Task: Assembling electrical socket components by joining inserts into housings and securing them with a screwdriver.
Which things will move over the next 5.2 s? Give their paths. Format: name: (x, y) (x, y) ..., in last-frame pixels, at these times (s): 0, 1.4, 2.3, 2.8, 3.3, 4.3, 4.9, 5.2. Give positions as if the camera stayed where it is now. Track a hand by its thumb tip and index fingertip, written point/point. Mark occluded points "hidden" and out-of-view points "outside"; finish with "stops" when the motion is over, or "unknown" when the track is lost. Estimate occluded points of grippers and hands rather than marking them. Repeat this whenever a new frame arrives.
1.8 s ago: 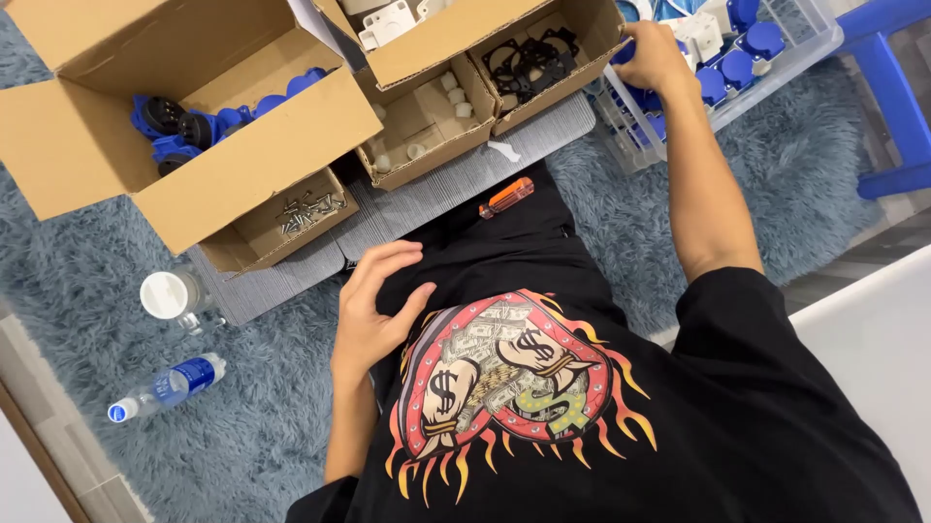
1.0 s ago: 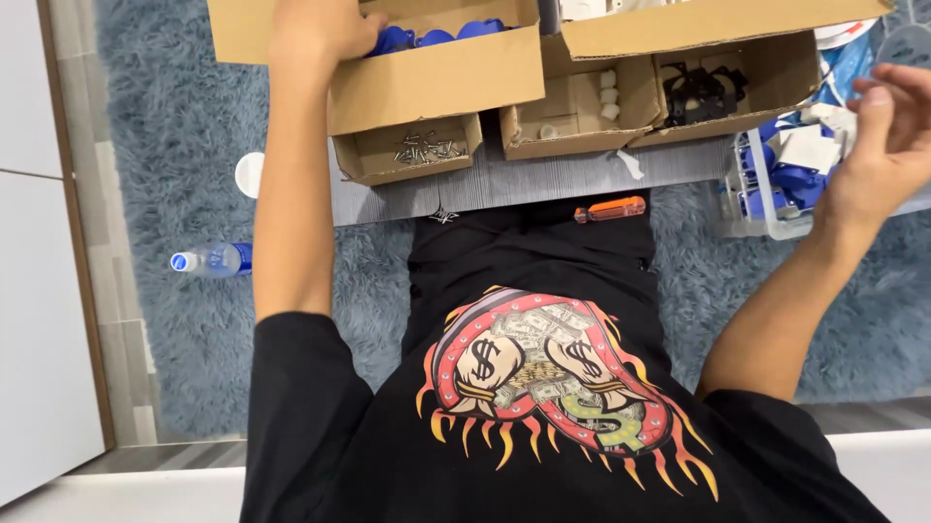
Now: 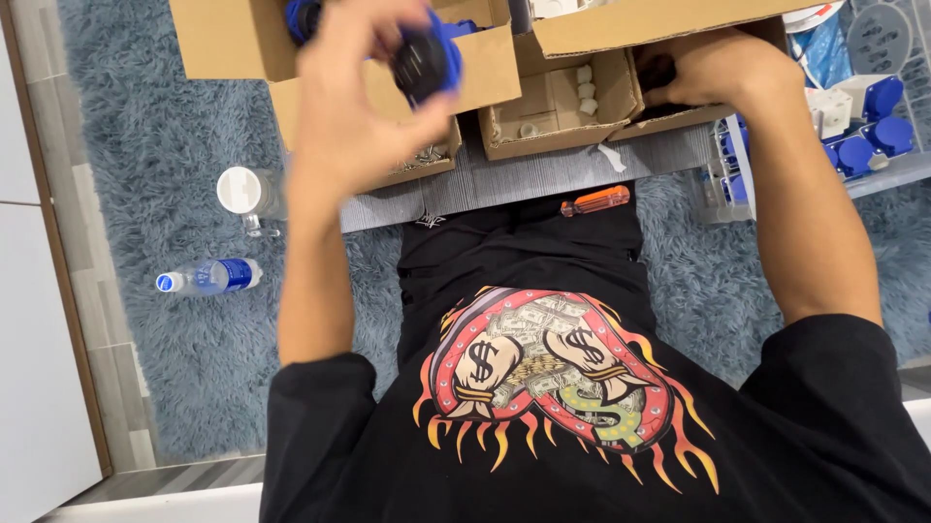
blue and black socket insert: (426, 64) (504, 189) stops
black rubber gasket: hidden (573, 159) (514, 191) (505, 187) stops
left hand: (438, 99)/(427, 30) (521, 209)/(496, 162) (497, 211)/(508, 217) (483, 196)/(493, 200) (490, 200)/(495, 199) (491, 209)/(494, 205) (494, 211)/(495, 211) (516, 219)/(488, 195)
right hand: (648, 100)/(640, 73) (597, 158)/(605, 143) (539, 200)/(538, 176) (522, 197)/(521, 192) (521, 194)/(519, 190) (519, 194)/(519, 193) (528, 199)/(523, 200) (522, 205)/(520, 202)

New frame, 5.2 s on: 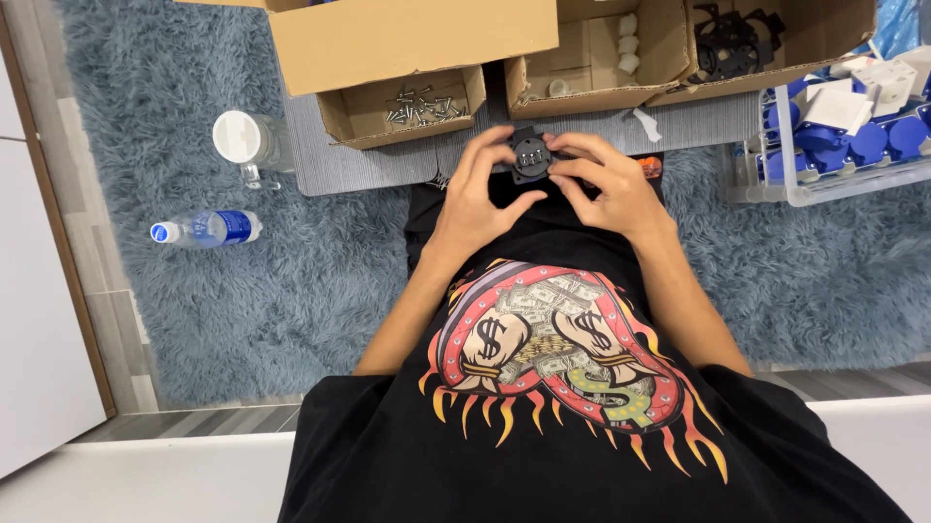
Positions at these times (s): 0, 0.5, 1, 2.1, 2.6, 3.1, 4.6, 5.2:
blue and black socket insert: (529, 155) (534, 164) (538, 171) (528, 183) (532, 190) (495, 178) (554, 191) (546, 197)
black rubber gasket: (529, 154) (534, 162) (538, 170) (532, 183) (535, 190) (498, 178) hidden hidden
white socket housing: hidden hidden hidden hidden hidden hidden (575, 174) (544, 164)
left hand: (542, 188)/(513, 159) (545, 183)/(520, 140) (547, 187)/(524, 149) (544, 198)/(519, 159) (544, 208)/(525, 158) (513, 206)/(489, 145) (565, 220)/(563, 172) (556, 213)/(536, 134)
right hand: (549, 172)/(548, 170) (559, 146)/(556, 139) (558, 153)/(561, 147) unknown

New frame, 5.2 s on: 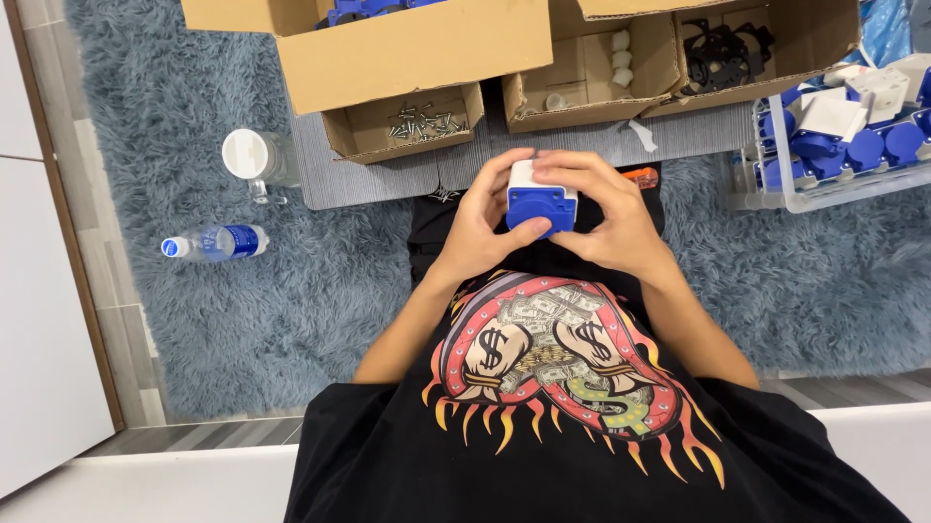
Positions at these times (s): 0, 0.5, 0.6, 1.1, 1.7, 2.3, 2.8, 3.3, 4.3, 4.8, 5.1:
blue and black socket insert: (541, 209) (531, 204) (527, 200) (508, 202) (486, 198) (491, 198) (501, 205) (516, 217) (535, 249) (512, 182) (516, 169)
white socket housing: (538, 177) (534, 174) (532, 173) (518, 177) (503, 175) (507, 173) (508, 176) (512, 184) (538, 219) (509, 170) (510, 161)
small white threaded plug: hidden hidden hidden hidden (602, 61) (549, 170) (546, 181) (551, 181) hidden hidden hidden
orange-handled screwdriver: (639, 179) (639, 179) (639, 179) (639, 179) (639, 179) (639, 179) (639, 179) (639, 179) (639, 179) (614, 178) (612, 182)
left hand: (552, 224)/(531, 148) (537, 214)/(519, 157) (534, 212)/(518, 158) (530, 218)/(509, 164) (506, 207)/(492, 161) (512, 210)/(494, 155) (527, 222)/(498, 154) (546, 240)/(503, 160) (558, 250)/(552, 189) (538, 209)/(508, 150) (541, 196)/(507, 141)
right hand: (531, 229)/(535, 176) (593, 91)/(590, 70) (573, 86)/(572, 70) (545, 60)/(577, 77) (598, 77)/(593, 64) (551, 183)/(548, 167) (546, 188)/(543, 176) (548, 182)/(551, 173) (569, 181)/(579, 225) (616, 177)/(651, 179) (616, 180)/(626, 175)

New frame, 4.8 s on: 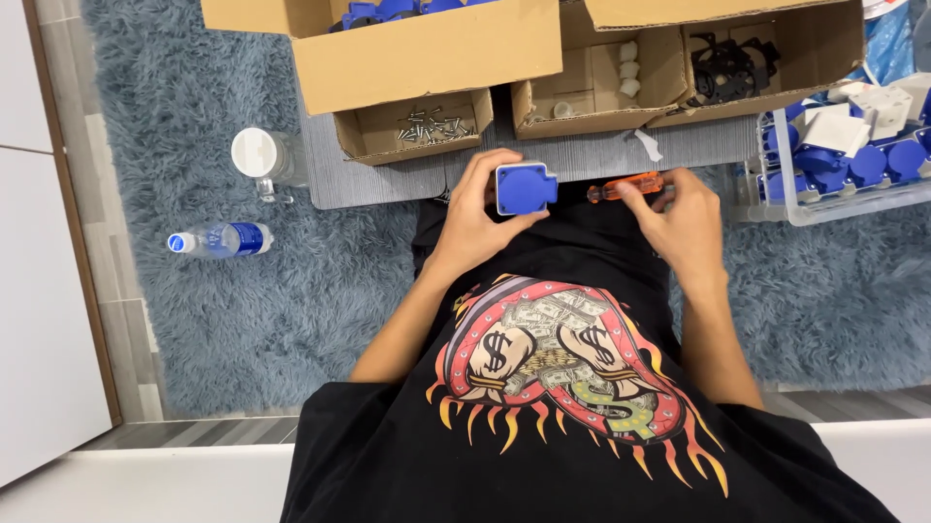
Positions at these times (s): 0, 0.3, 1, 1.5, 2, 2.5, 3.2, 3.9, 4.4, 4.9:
blue and black socket insert: (524, 189) (527, 177) (520, 164) (518, 158) (517, 157) (517, 157) (517, 157) (517, 157) (517, 157) (530, 159)
orange-handled screwdriver: (627, 187) (625, 192) (633, 221) (538, 178) (470, 126) (573, 137) (649, 138) (673, 135) (711, 99) (654, 93)
small metal screw: hidden hidden hidden hidden hidden (438, 114) (452, 139) (465, 159) (496, 178) (538, 183)
left hand: (546, 216)/(519, 158) (550, 204)/(518, 149) (540, 192)/(499, 132) (533, 186)/(494, 134) (522, 215)/(492, 164) (426, 174)/(412, 141) (454, 146)/(458, 130) (461, 159)/(462, 157) (504, 182)/(490, 180) (557, 188)/(534, 150)
right hand: (624, 188)/(658, 190) (623, 190)/(634, 185) (689, 208)/(691, 203) (637, 156)/(685, 137) (526, 118)/(550, 96) (657, 116)/(704, 88) (723, 116)/(772, 81) (738, 117)/(783, 71) (752, 90)/(766, 57) (694, 82)/(770, 6)

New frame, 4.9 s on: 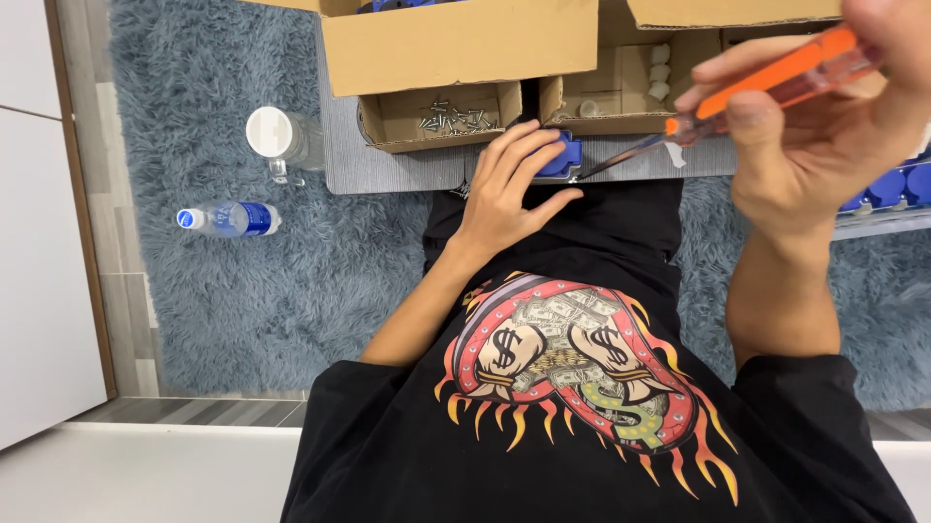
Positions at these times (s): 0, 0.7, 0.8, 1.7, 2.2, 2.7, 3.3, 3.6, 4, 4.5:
orange-handled screwdriver: (771, 84) (675, 86) (675, 88) (672, 103) (680, 99) (675, 97) (679, 96) (674, 98) (667, 101) (665, 104)
right hand: (749, 85)/(849, 8) (641, 111)/(709, 13) (630, 118)/(707, 18) (660, 137)/(670, 33) (586, 128)/(687, 27) (661, 123)/(667, 31) (577, 128)/(681, 30) (659, 126)/(667, 37) (598, 138)/(655, 45) (623, 121)/(656, 44)

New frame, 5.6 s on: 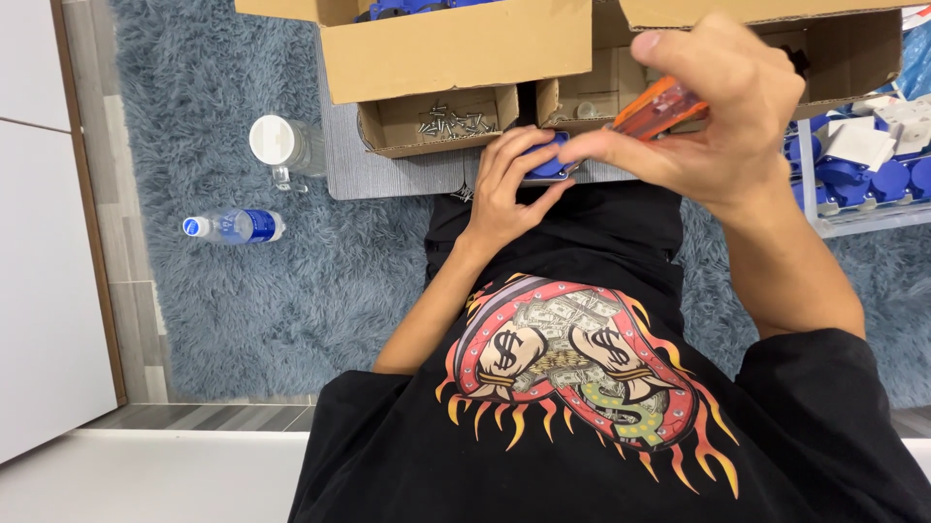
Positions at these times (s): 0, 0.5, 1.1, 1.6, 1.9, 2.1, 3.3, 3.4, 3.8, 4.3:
orange-handled screwdriver: (658, 109) (643, 116) (649, 114) (641, 119) (649, 113) (651, 124) (633, 117) (638, 115) (664, 135) (738, 98)
right hand: (557, 153)/(651, 50) (616, 144)/(622, 69) (550, 146)/(639, 54) (622, 149)/(614, 75) (580, 124)/(635, 74) (565, 134)/(636, 70) (577, 116)/(660, 62) (584, 120)/(663, 63) (619, 137)/(700, 79) (700, 104)/(825, 45)

